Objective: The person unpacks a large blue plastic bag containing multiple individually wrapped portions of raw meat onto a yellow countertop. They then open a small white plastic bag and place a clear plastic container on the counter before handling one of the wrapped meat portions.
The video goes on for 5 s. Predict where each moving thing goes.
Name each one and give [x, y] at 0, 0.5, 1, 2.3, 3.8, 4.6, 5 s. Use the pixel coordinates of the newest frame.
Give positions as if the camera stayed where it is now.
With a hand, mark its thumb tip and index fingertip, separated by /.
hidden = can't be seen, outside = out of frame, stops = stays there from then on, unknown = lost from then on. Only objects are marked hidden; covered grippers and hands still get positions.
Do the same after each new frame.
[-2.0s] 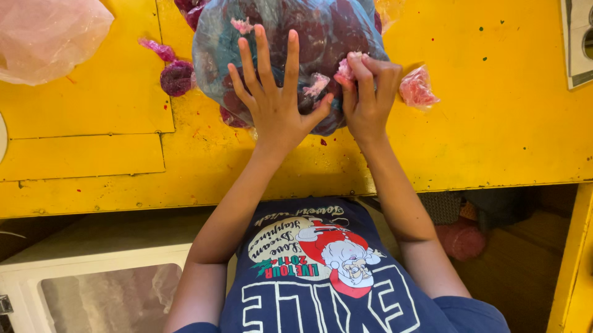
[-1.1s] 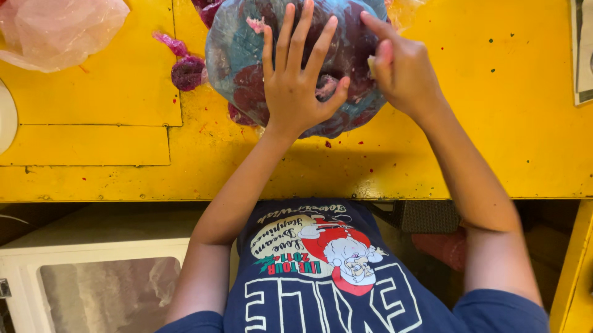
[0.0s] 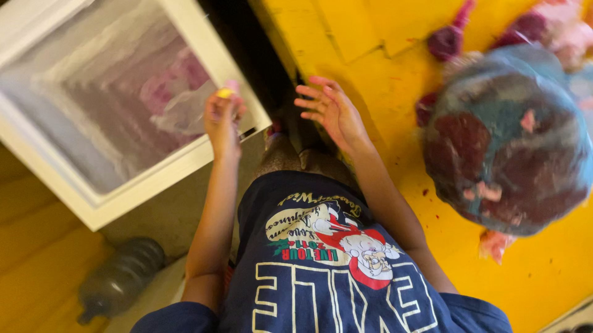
large blue plastic bag of meat: [508, 143] [508, 143] outside [560, 199] outside outside outside
left hand: [232, 97]/[225, 93] [329, 140]/[333, 114] [442, 185]/[466, 149] [374, 143]/[381, 126] [465, 112]/[473, 101] [494, 138]/[489, 129] [491, 134]/[481, 135]
right hand: [329, 90]/[313, 81] [363, 112]/[355, 104] [409, 177]/[418, 161] [468, 256]/[524, 257] [508, 220]/[522, 220] [526, 172]/[540, 174] [521, 166]/[537, 164]

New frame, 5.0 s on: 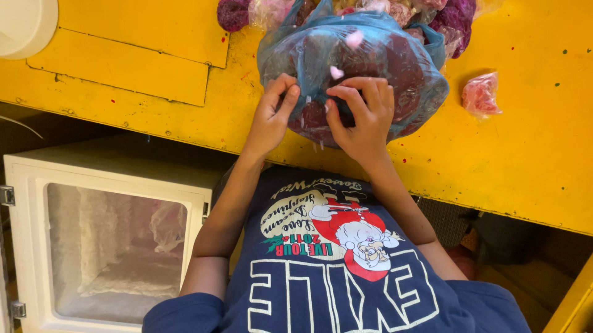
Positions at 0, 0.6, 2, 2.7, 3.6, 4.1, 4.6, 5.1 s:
large blue plastic bag of meat: [352, 76] [353, 78] [356, 75] [361, 70] [375, 74] [365, 72] [359, 78] [359, 78]
pink scrap in clear plastic film: [372, 112] [372, 112] [372, 112] [372, 112] [372, 112] [374, 107] [358, 133] [178, 192]
left hand: [298, 89]/[299, 93] [297, 102]/[288, 103] [282, 87]/[272, 69] [378, 135]/[365, 138] [346, 117]/[354, 102] [369, 113]/[383, 86] [345, 127]/[353, 97] [161, 204]/[161, 188]
right hand: [329, 102]/[331, 93] [406, 119]/[412, 114] [408, 118]/[417, 109] [425, 115]/[426, 122] [363, 127]/[388, 102] [369, 106]/[380, 99] [379, 126]/[376, 121] [182, 192]/[162, 174]

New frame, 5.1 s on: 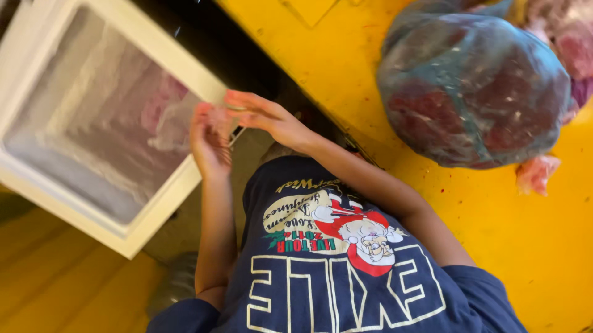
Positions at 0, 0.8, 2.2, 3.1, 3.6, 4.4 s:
large blue plastic bag of meat: [474, 88] [474, 88] [453, 97] [458, 101] [454, 93] [445, 99]
left hand: [200, 121]/[203, 107] [410, 125]/[427, 111] [475, 144]/[492, 137] [419, 83]/[408, 82] [421, 80]/[410, 82] [403, 66]/[400, 75]
right hand: [243, 118]/[228, 91] [465, 167]/[450, 140] [486, 164]/[492, 166] [512, 149]/[519, 152] [515, 145]/[518, 149] [469, 164]/[470, 163]

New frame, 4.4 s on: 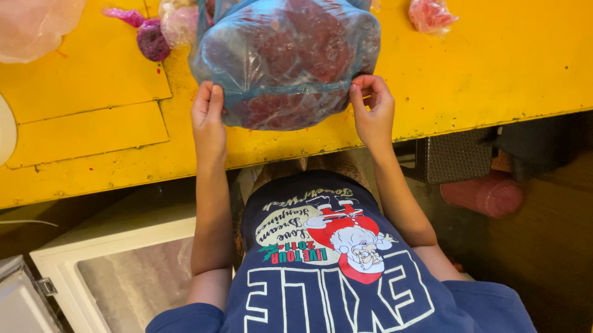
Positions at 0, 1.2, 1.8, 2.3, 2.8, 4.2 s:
left hand: [217, 86]/[224, 92] [212, 103]/[190, 88] [215, 99]/[192, 84] [188, 114]/[166, 100] [228, 103]/[218, 88] [234, 103]/[225, 88]
right hand: [353, 85]/[355, 84] [361, 85]/[362, 77] [363, 66]/[370, 65] [362, 99]/[367, 83] [362, 85]/[366, 84] [364, 82]/[367, 82]

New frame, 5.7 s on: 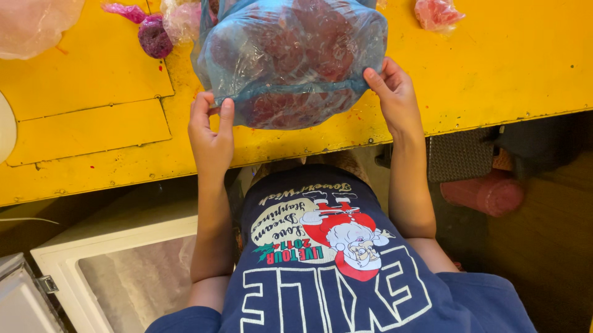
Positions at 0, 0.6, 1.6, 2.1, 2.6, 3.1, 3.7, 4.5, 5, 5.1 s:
left hand: [229, 98]/[220, 98] [237, 94]/[217, 75] [235, 93]/[228, 77] [238, 94]/[226, 90] [249, 97]/[230, 74] [249, 99]/[234, 76] [265, 110]/[264, 98] [264, 88]/[261, 85] stops
right hand: [368, 71]/[365, 67] [366, 74]/[372, 73] [370, 75]/[373, 70] [363, 81]/[369, 71] [361, 81]/[365, 66] [364, 83]/[362, 72] [337, 102]/[344, 78] [343, 85]/[353, 84] [347, 79]/[357, 77] [347, 79]/[356, 78]

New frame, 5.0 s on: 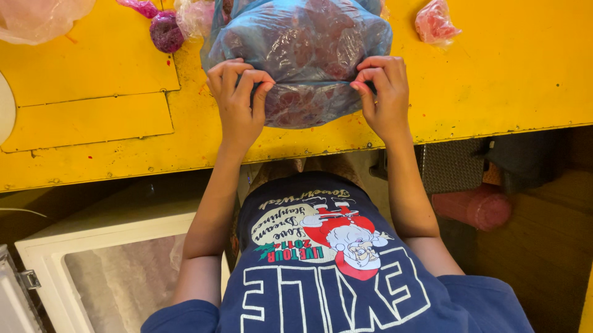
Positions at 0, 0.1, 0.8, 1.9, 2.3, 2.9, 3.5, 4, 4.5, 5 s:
left hand: [271, 82]/[268, 81] [272, 82]/[267, 80] [275, 77]/[265, 86] [278, 84]/[266, 81] [263, 80]/[251, 84] [274, 89]/[269, 70] [266, 79]/[262, 81] [255, 92]/[233, 81] [265, 106]/[249, 104] [259, 105]/[242, 95]
right hand: [352, 82]/[362, 80] [351, 82]/[361, 81] [349, 83]/[355, 86] [349, 89]/[359, 76] [360, 86]/[364, 86] [352, 90]/[360, 79] [341, 79]/[346, 81] [382, 78]/[404, 70] [353, 101]/[359, 98] [354, 99]/[353, 94]

